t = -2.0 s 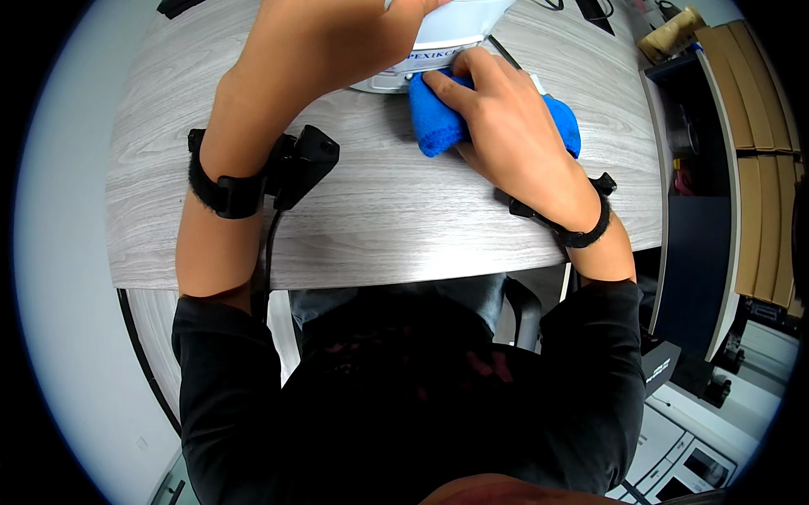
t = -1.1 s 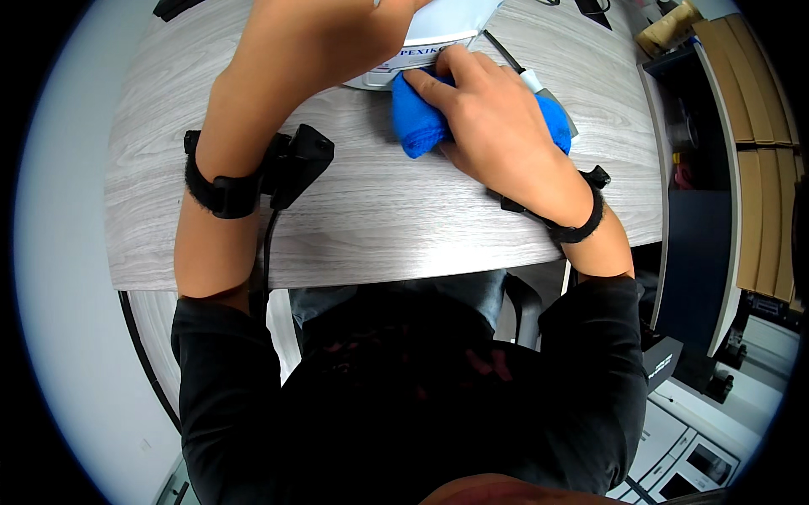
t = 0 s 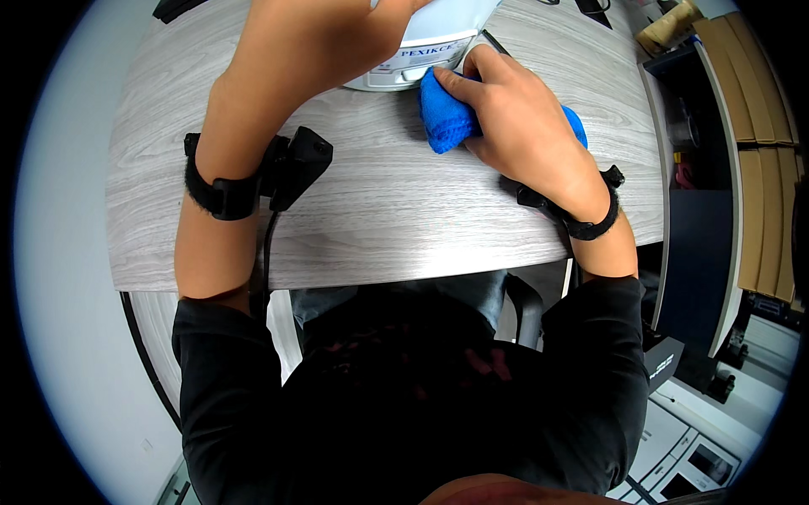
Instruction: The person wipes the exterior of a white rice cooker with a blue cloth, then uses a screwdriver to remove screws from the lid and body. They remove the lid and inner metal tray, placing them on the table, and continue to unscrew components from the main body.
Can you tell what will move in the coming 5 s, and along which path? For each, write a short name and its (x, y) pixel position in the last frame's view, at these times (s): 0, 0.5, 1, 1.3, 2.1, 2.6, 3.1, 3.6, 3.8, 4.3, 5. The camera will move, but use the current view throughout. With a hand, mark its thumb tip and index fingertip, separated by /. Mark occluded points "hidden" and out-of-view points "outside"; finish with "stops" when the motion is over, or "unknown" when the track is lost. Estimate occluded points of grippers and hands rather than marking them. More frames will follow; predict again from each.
white rice cooker: (423, 25) (422, 25) (428, 26) (424, 28) (423, 27) (427, 26) (428, 22) (415, 27) (391, 13) outside outside
blue cloth: (480, 114) (483, 115) (462, 119) (473, 115) (486, 110) (459, 115) (456, 114) (462, 116) (467, 104) stops
left hand: outside outside outside outside outside outside outside outside outside (418, 0)/outside outside
right hand: (464, 113)/(440, 72) (471, 113)/(450, 70) (440, 111)/(411, 80) (455, 105)/(426, 73) (463, 97)/(436, 75) (439, 113)/(411, 78) (435, 106)/(405, 77) (444, 114)/(412, 90) (458, 114)/(432, 69) (460, 99)/(435, 59) (450, 103)/(423, 72)

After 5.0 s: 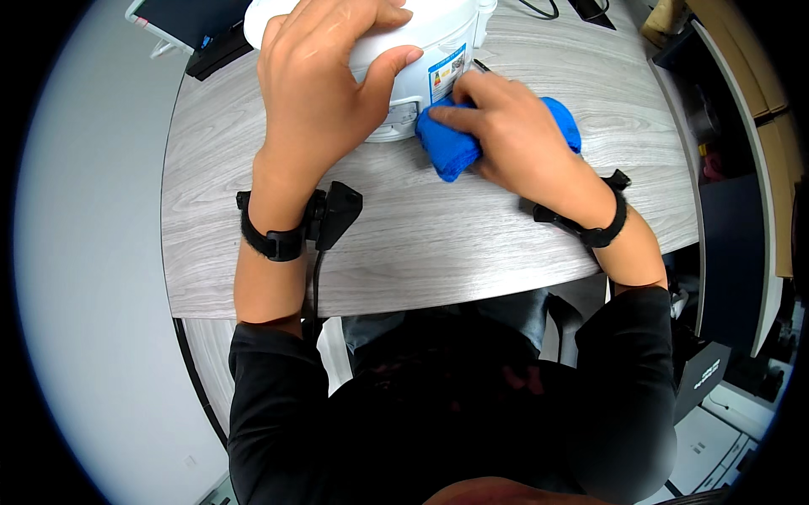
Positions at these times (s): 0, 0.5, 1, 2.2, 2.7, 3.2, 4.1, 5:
white rice cooker: (392, 38) (381, 49) (397, 46) (392, 36) (416, 32) (413, 35) (409, 38) (404, 33)
blue cloth: (483, 134) (490, 138) (494, 143) (527, 103) (535, 101) (533, 103) (480, 137) (512, 134)
left hand: (411, 44)/(406, 16) (326, 70)/(356, 4) (418, 60)/outside (394, 54)/outside (414, 43)/outside (410, 49)/outside (426, 57)/outside (422, 56)/outside
right hand: (466, 140)/(437, 115) (460, 145)/(433, 131) (459, 146)/(441, 134) (508, 108)/(480, 71) (518, 97)/(485, 72) (516, 98)/(486, 74) (452, 141)/(419, 115) (465, 143)/(446, 132)

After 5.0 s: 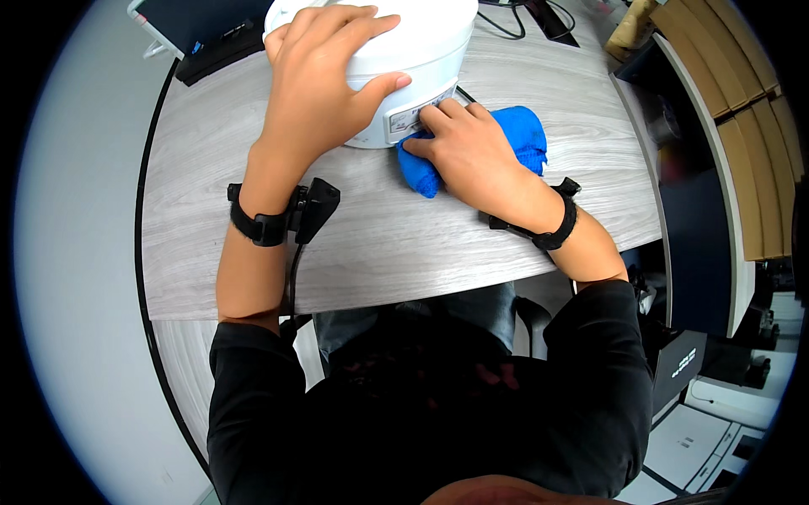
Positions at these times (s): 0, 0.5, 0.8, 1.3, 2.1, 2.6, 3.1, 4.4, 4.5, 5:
white rice cooker: (383, 57) (385, 48) (391, 54) (391, 54) (393, 38) (379, 49) (356, 52) (372, 36) stops
blue cloth: (474, 148) (497, 118) (576, 99) (573, 90) stops
gray and white screwdriver: (500, 123) (500, 123) (500, 123) (500, 123) (500, 123) (500, 123) (500, 123) (512, 116) (528, 116) (542, 122)
left hand: (397, 77)/(395, 22) (354, 87)/(361, 31) (371, 82)/(387, 42) (526, 157)/(540, 120) (463, 82)/(450, 9) (404, 82)/(382, 41) (340, 71)/(316, 55) (395, 111)/(379, 103) (397, 107)/(384, 94) (470, 104)/(462, 77)
right hand: (432, 156)/(414, 147) (508, 125)/(479, 88) (557, 96)/(590, 47) (549, 70)/(545, 49) (476, 90)/(483, 38) (429, 83)/(462, 29) (393, 98)/(430, 48) (530, 143)/(539, 144) (551, 140)/(546, 140) (588, 135)/(571, 127)

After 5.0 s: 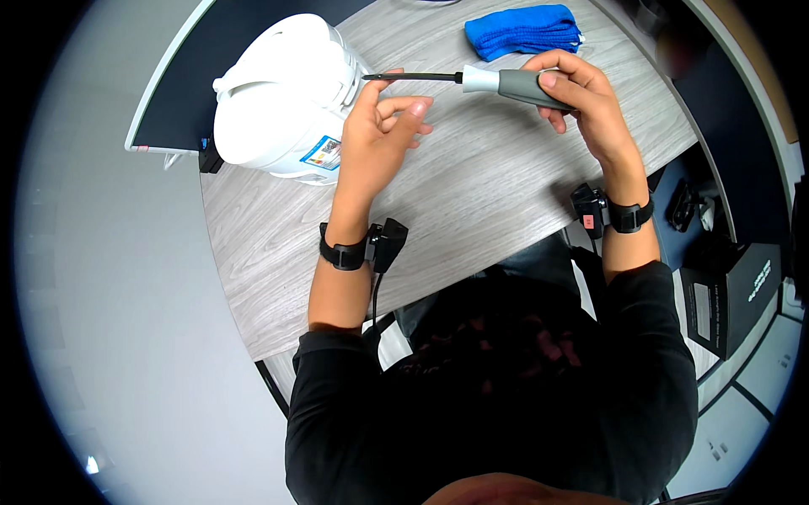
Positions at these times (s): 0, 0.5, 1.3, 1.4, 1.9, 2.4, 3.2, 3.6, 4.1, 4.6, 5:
gray and white screwdriver: (492, 81) (480, 82) (478, 70) (476, 72) (473, 75) (474, 76) (473, 62) (471, 47) stops
left hand: (416, 101)/(404, 77) (423, 107)/(394, 79) (312, 116)/(293, 96) (303, 117)/(286, 99) (322, 107)/(288, 96) (323, 108)/(288, 94) (325, 107)/(287, 93) (328, 105)/(288, 92) (331, 104)/(285, 91) (339, 106)/(286, 93) (338, 106)/(287, 94)
right hand: (538, 72)/(522, 71) (525, 73)/(509, 74) (523, 75)/(509, 49) (525, 67)/(508, 50) (537, 54)/(506, 56) (520, 82)/(511, 53) (519, 68)/(527, 29) (519, 12)/(511, 14) (517, 28)/(509, 13) (522, 49)/(514, 11) (523, 54)/(527, 9)

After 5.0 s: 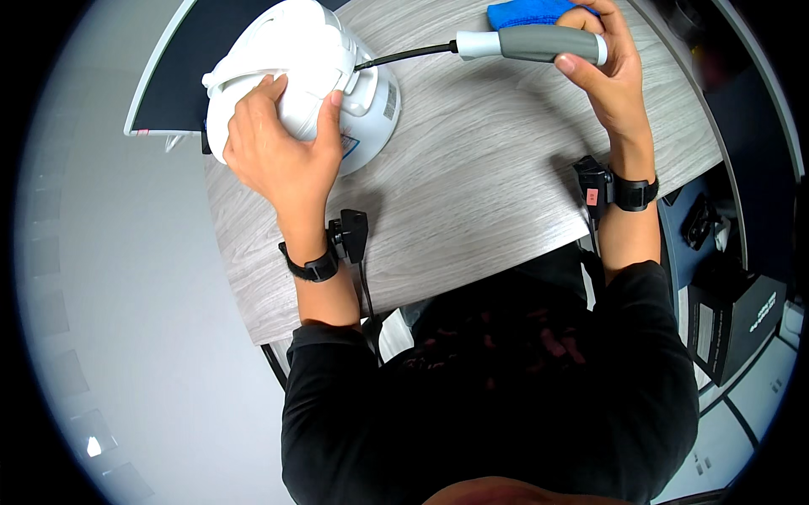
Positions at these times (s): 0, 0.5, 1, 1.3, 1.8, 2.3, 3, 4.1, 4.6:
left hand: (342, 95)/(285, 82) (344, 94)/(284, 82) (343, 93)/(283, 80) (343, 94)/(281, 80) (341, 93)/(282, 79) (341, 91)/(284, 79) (342, 94)/(328, 62) (340, 75)/(351, 47) (346, 61)/(350, 53)
right hand: (557, 53)/(563, 1) (552, 46)/(562, 1) (564, 38)/outside (549, 34)/(540, 13) (550, 33)/(544, 6) (557, 31)/(541, 6) (545, 31)/(531, 10) (536, 26)/(531, 18) (548, 27)/(535, 18)

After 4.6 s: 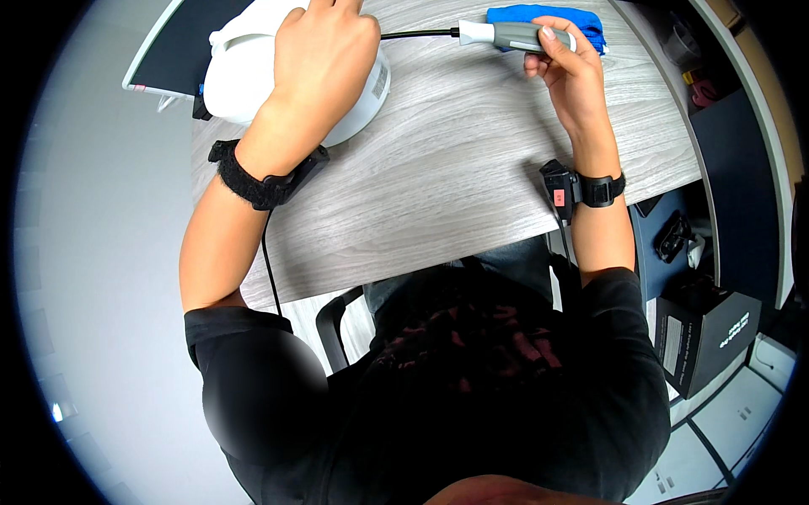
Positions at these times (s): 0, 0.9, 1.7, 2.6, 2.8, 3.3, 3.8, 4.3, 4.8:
white rice cooker: (297, 61) (297, 61) (297, 61) (297, 61) (297, 61) (297, 61) (297, 61) (299, 61) (319, 55)
gray and white screwdriver: (489, 33) (578, 47) (615, 73) (526, 48) (487, 46) (466, 41) (465, 37) hidden hidden
left hand: (348, 38)/(353, 31) (504, 67)/(493, 64) (578, 94)/(574, 89) (399, 403)/(366, 295) (325, 356)/(301, 297) (445, 134)/(450, 98) (389, 121)/(377, 84) (328, 129)/(286, 73) (285, 91)/(267, 72)
right hand: (540, 31)/(530, 22) (630, 62)/(620, 56) (643, 107)/(645, 105) (563, 74)/(559, 64) (515, 68)/(515, 56) (473, 61)/(478, 42) (473, 68)/(476, 44) (369, 67)/(363, 2) (377, 78)/(377, 35)

